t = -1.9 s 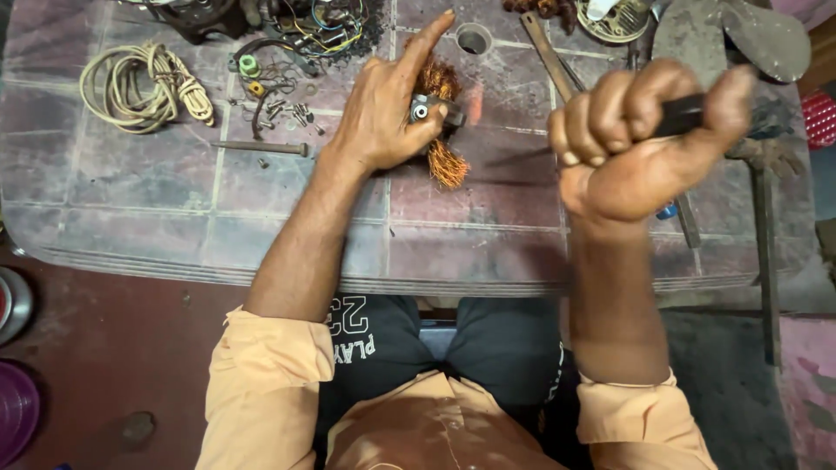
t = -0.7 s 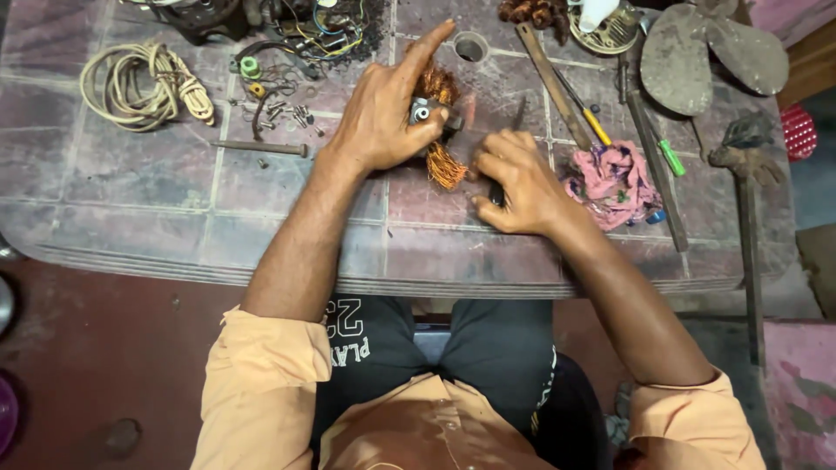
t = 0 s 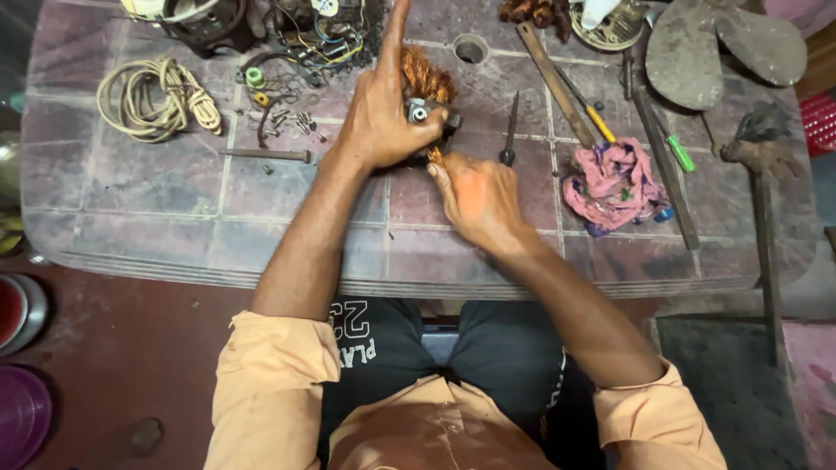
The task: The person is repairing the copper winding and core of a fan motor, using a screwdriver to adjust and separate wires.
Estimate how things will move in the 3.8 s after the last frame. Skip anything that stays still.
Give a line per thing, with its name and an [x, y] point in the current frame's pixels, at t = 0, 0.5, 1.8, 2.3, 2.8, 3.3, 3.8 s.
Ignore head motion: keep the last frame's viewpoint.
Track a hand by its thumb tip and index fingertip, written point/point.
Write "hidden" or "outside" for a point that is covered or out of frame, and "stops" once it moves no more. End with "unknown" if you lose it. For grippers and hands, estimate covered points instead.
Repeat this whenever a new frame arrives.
left hand: [433, 111]/outside [440, 118]/[411, 6] [446, 168]/[450, 159] [453, 172]/[458, 161] [453, 177]/[457, 166] [451, 176]/[459, 163] [459, 183]/[464, 169]
right hand: [431, 168]/[446, 175] [435, 177]/[451, 185] [476, 166]/[476, 161] [483, 164]/[485, 148] [479, 139]/[489, 128] [455, 144]/[467, 160] [482, 159]/[480, 135]

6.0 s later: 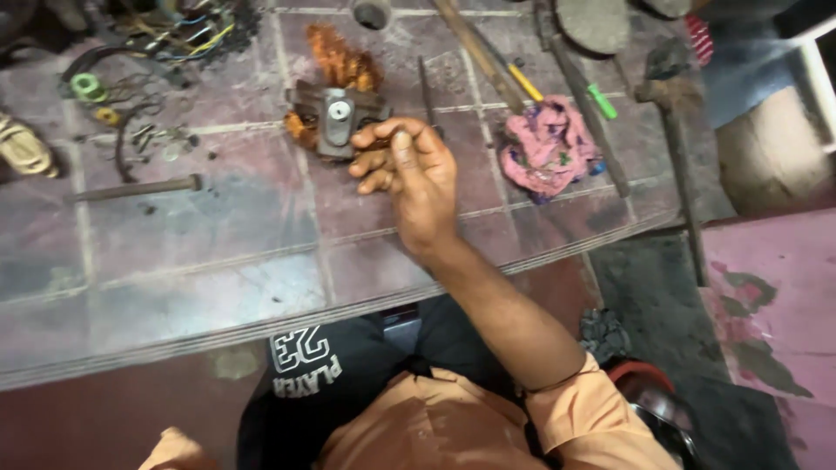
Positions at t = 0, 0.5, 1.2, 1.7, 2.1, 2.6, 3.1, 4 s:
fan motor with copper windings: [337, 117] [317, 120] [317, 65] [319, 66] [324, 60] [318, 64] [327, 67] [329, 68]
right hand: [401, 134]/[379, 128] [382, 139]/[360, 122] [375, 101]/[363, 117] [378, 103]/[368, 118] [377, 107]/[369, 123] [378, 128]/[373, 140] [378, 144]/[367, 116] [400, 93]/[384, 103]

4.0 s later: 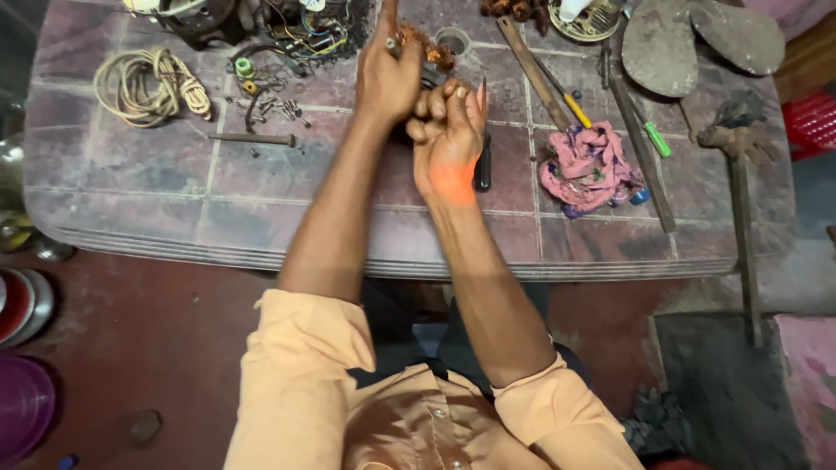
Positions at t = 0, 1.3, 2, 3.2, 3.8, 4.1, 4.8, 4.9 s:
fan motor with copper windings: [418, 72] [423, 94] [417, 85] stops
pink and purple rag: [588, 167] [588, 167] [562, 164] [507, 146] [487, 160] [470, 132] [542, 133] [576, 121]
left hand: [412, 44]/outside [423, 64]/[403, 10] [450, 87]/outside [508, 112]/[521, 121] [482, 122]/[503, 95] [453, 96]/[473, 71] [465, 152]/[543, 139] [454, 147]/[563, 140]
right hand: [461, 86]/[447, 91] [473, 130]/[461, 128] [543, 197]/[546, 145] [492, 273]/[526, 155] [575, 235]/[539, 88] [522, 273]/[493, 146] [553, 154]/[556, 119] [588, 139]/[595, 106]

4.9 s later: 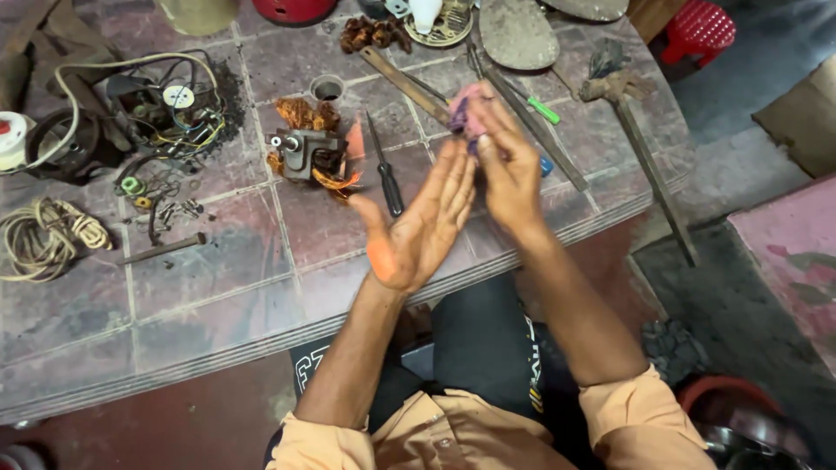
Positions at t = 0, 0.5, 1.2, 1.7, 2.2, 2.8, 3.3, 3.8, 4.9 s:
fan motor with copper windings: [310, 151] [310, 151] [310, 151] [310, 151] [310, 151] [310, 151] [331, 173] [402, 158] [400, 134]
pink and purple rag: [470, 115] [446, 203] [471, 173] [490, 175] stops
left hand: [347, 202]/[456, 146] [359, 228]/[403, 148] [450, 353]/[443, 291] [463, 360]/[469, 334] [461, 345]/[467, 322] [466, 349]/[468, 321] [354, 194]/[269, 112] [419, 156]/[376, 109] [287, 95]/[284, 97]
right hand: [479, 136]/[473, 103] [461, 220]/[447, 200] [463, 223]/[466, 175] [597, 415]/[604, 403] outside [556, 310]/[566, 282] [383, 229]/[391, 194] [428, 195]/[429, 185] [381, 245]/[385, 235]

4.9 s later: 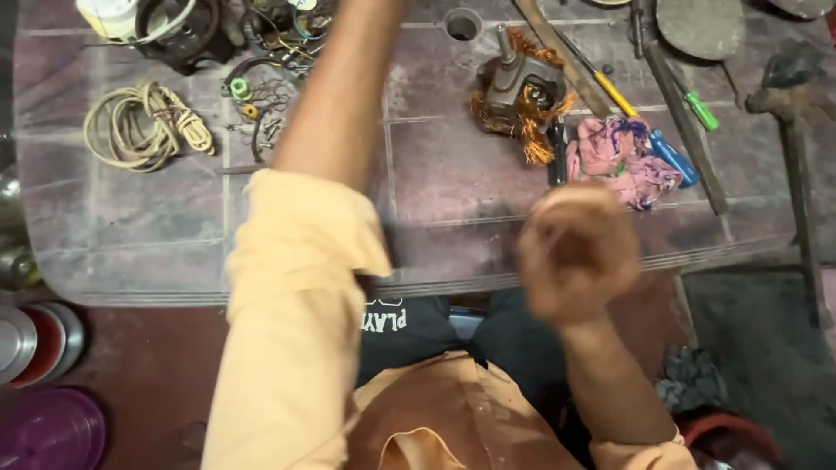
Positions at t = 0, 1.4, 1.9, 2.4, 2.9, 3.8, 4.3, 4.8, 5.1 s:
fan motor with copper windings: [519, 91] [519, 91] [510, 103] [507, 98] [505, 102] [517, 102] [508, 106] [504, 87] [513, 77]
left hand: [421, 7]/[404, 10] [432, 18]/outside [496, 57]/[464, 21] [505, 51]/[504, 50] [492, 52]/[495, 56] [521, 61]/outside [481, 59]/[492, 28] [498, 40]/outside [504, 27]/[501, 9]

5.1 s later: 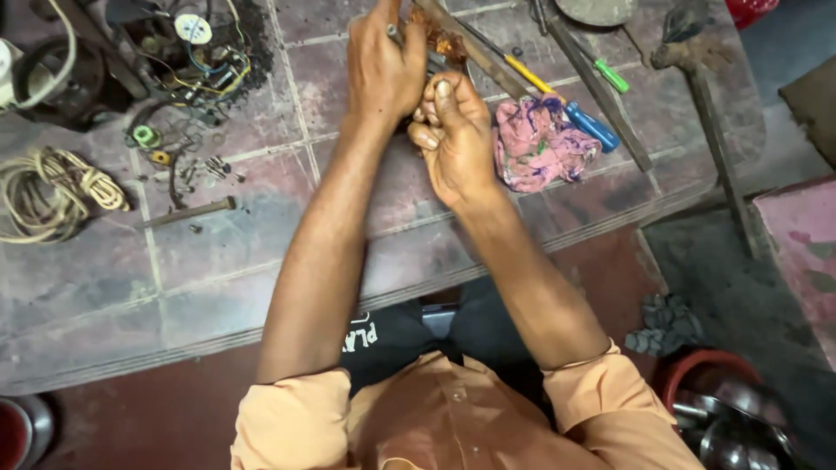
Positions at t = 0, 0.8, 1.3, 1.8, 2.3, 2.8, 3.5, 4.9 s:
fan motor with copper windings: [431, 68] [454, 83] [452, 76] [441, 75] [438, 73] [445, 86] [441, 83] [454, 79]
left hand: [410, 19]/[404, 2] [437, 21]/outside [439, 21]/[430, 5] [431, 41]/[428, 28] [429, 48]/[416, 23] [442, 74]/[434, 13] [450, 70]/[433, 24] [451, 56]/[438, 13]
right hand: [446, 83]/[435, 92] [458, 96]/[453, 105] [470, 90]/[451, 84] [453, 104]/[447, 87] [468, 77]/[452, 84] [452, 102]/[441, 103] [438, 134]/[456, 91] [463, 109]/[482, 127]

